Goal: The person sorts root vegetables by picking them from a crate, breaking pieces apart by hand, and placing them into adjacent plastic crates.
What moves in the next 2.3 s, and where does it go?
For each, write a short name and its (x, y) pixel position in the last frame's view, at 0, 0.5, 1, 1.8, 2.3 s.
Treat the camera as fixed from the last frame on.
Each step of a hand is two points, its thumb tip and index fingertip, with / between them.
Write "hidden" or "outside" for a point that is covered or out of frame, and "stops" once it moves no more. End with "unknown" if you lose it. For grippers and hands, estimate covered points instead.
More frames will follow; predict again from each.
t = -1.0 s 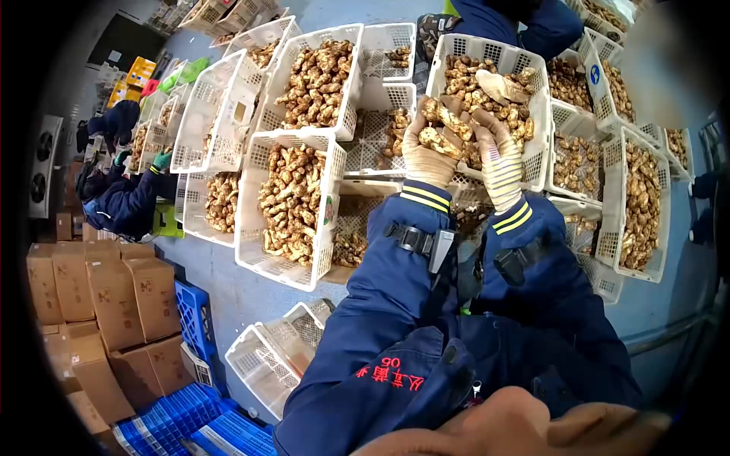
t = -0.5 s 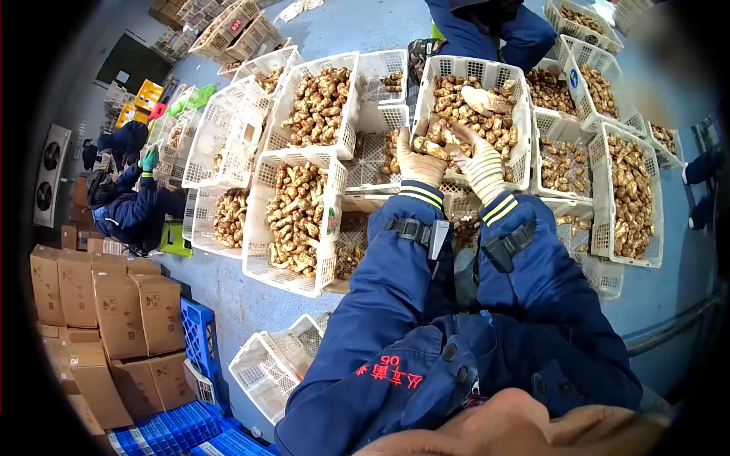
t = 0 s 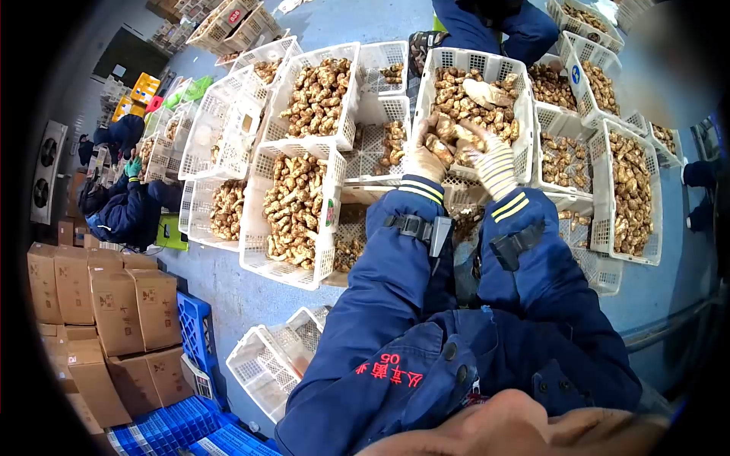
brown mushroom with thick pale stem: (439, 148) (437, 152) (441, 169) (555, 213) (602, 189)
long tan mushroom: (463, 135) (564, 226) (556, 242) hidden hidden
small brown mushroom: (444, 129) (434, 139) (444, 158) (560, 197) (471, 149)
left hand: (421, 122)/(435, 119) (409, 123)/(434, 118) (413, 134)/(442, 127) (537, 169)/(555, 175) (450, 113)/(466, 110)
right hand: (459, 144)/(466, 123) (560, 226)/(569, 223) (562, 242)/(562, 240) (557, 222)/(556, 208) (613, 182)/(606, 176)

